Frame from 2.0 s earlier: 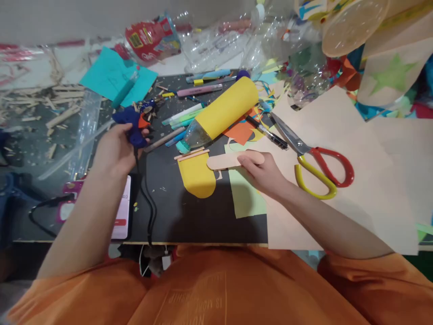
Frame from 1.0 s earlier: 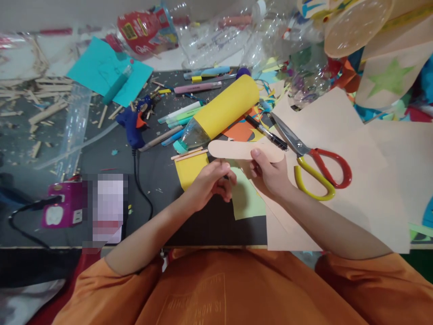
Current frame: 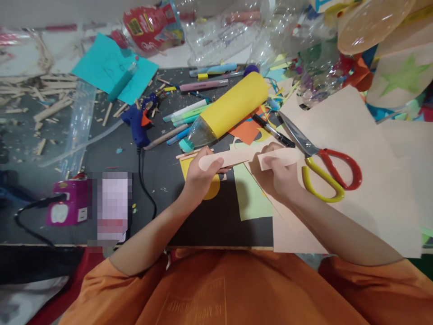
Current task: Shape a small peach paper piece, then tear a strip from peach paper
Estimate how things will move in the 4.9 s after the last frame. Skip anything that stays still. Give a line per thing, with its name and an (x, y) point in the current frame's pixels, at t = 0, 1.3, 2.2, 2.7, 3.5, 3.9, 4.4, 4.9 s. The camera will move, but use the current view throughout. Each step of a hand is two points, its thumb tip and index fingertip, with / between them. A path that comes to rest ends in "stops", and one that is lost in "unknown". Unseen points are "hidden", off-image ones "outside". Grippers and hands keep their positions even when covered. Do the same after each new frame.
rounded peach paper strips: (249, 156) (237, 164) (237, 164) (237, 164) (247, 172) (243, 174) (244, 166) (243, 165)
left hand: (226, 159)/(211, 164) (232, 165)/(231, 170) (233, 165)/(230, 174) (241, 171)/(233, 173) (237, 170)/(231, 166) (238, 167)/(230, 168) (231, 164)/(224, 162) (231, 166)/(225, 169)
right hand: (259, 154)/(272, 166) (240, 163)/(250, 176) (240, 164)/(251, 178) (240, 163)/(249, 178) (240, 171)/(238, 180) (239, 173)/(237, 183) (242, 169)/(239, 173) (243, 168)/(243, 178)

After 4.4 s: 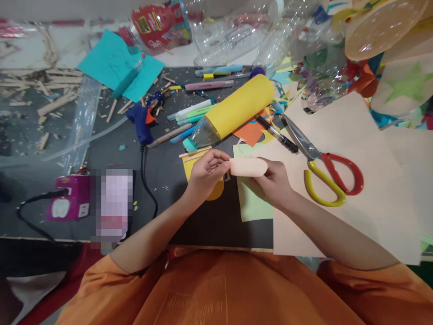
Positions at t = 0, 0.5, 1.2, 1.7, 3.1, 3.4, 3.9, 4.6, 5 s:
rounded peach paper strips: (248, 167) (246, 166) (240, 167) (238, 165) (237, 182) (237, 180) (235, 178) (239, 179) (239, 180)
left hand: (235, 165)/(227, 163) (234, 167)/(228, 170) (228, 164)/(222, 166) (227, 163)/(219, 160) (242, 173)/(236, 177) (240, 171)/(234, 176) (238, 169)/(232, 173) (238, 171)/(235, 165) (240, 171)/(233, 176)
right hand: (245, 170)/(242, 174) (247, 169)/(246, 179) (246, 167)/(242, 170) (252, 163)/(252, 153) (238, 172)/(241, 178) stops

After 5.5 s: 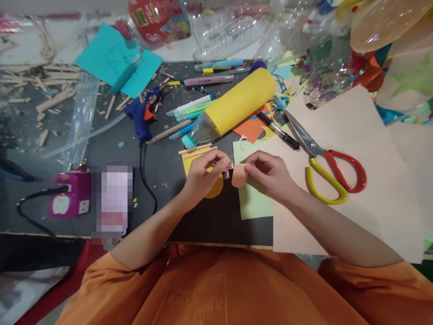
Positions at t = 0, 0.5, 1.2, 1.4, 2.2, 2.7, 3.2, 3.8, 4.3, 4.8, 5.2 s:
rounded peach paper strips: (239, 175) (241, 177) (236, 177) (235, 175) (239, 174) (250, 155) (244, 152) (242, 171) (240, 174) stops
left hand: (230, 158)/(228, 167) (232, 157)/(227, 171) (240, 168)/(232, 176) (239, 166)/(231, 174) (235, 165)/(230, 170) (196, 139)/(197, 138) (228, 160)/(231, 163) (244, 169)/(238, 167) (241, 161)/(236, 166) stops
right hand: (241, 167)/(246, 171) (240, 168)/(245, 174) (240, 167)/(244, 173) (240, 166)/(244, 171) (238, 169)/(243, 167) (253, 152)/(256, 147) (241, 166)/(240, 154) (242, 164)/(243, 162) (240, 162)/(244, 168) stops

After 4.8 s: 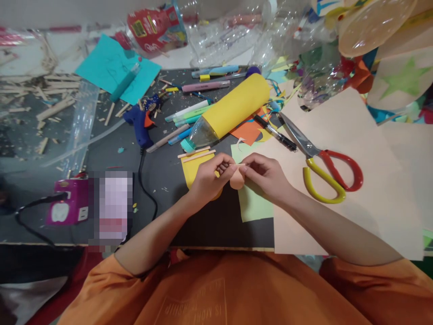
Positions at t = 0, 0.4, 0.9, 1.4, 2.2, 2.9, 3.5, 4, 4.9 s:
left hand: (237, 165)/(233, 170) (237, 166)/(234, 172) (225, 159)/(224, 167) (234, 165)/(236, 163) (242, 170)/(239, 169) (224, 158)/(238, 171) (238, 169)/(235, 169) (236, 167)/(231, 170) (235, 168)/(227, 172)
right hand: (237, 167)/(242, 172) (238, 168)/(243, 173) (242, 163)/(245, 170) (234, 175)/(240, 175) (234, 172)/(248, 180) (238, 172)/(239, 167) (238, 167)/(240, 172) (237, 167)/(240, 170) (237, 168)/(244, 174)

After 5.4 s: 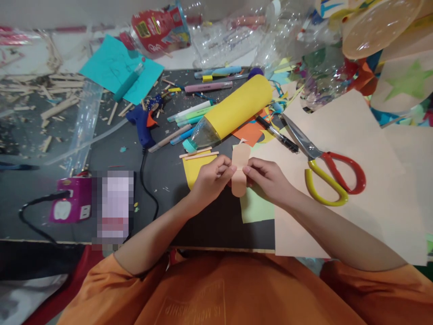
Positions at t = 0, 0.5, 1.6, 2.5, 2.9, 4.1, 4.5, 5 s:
left hand: (237, 168)/(228, 174) (237, 166)/(229, 174) (249, 183)/(245, 159) (238, 170)/(243, 169) (233, 166)/(240, 166) (247, 175)/(240, 175) (241, 168)/(230, 160) (240, 166)/(232, 169)
right hand: (240, 167)/(251, 181) (240, 169)/(250, 179) (243, 169)/(254, 179) (241, 173)/(242, 171) (244, 170)/(239, 173) (239, 177)/(237, 177) (246, 167)/(247, 169) (241, 171)/(246, 167)

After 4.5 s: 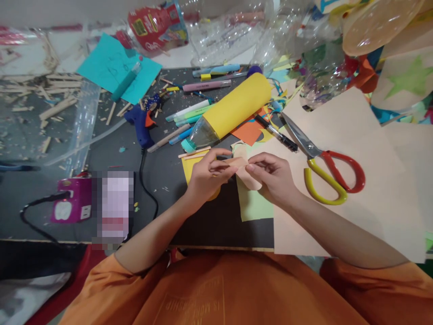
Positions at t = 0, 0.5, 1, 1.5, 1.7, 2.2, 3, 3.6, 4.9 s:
left hand: (239, 168)/(229, 159) (238, 166)/(231, 169) (241, 170)/(237, 170) (245, 170)/(234, 171) (244, 172)/(235, 170) (243, 173)/(237, 170) (238, 171)/(232, 165) (238, 171)/(234, 169) (243, 169)/(237, 174)
right hand: (244, 167)/(246, 168) (239, 171)/(245, 167) (239, 170)/(243, 169) (238, 170)/(245, 170) (239, 171)/(245, 169) (238, 171)/(243, 171) (242, 171)/(245, 156) (240, 171)/(243, 169) (239, 171)/(240, 174)

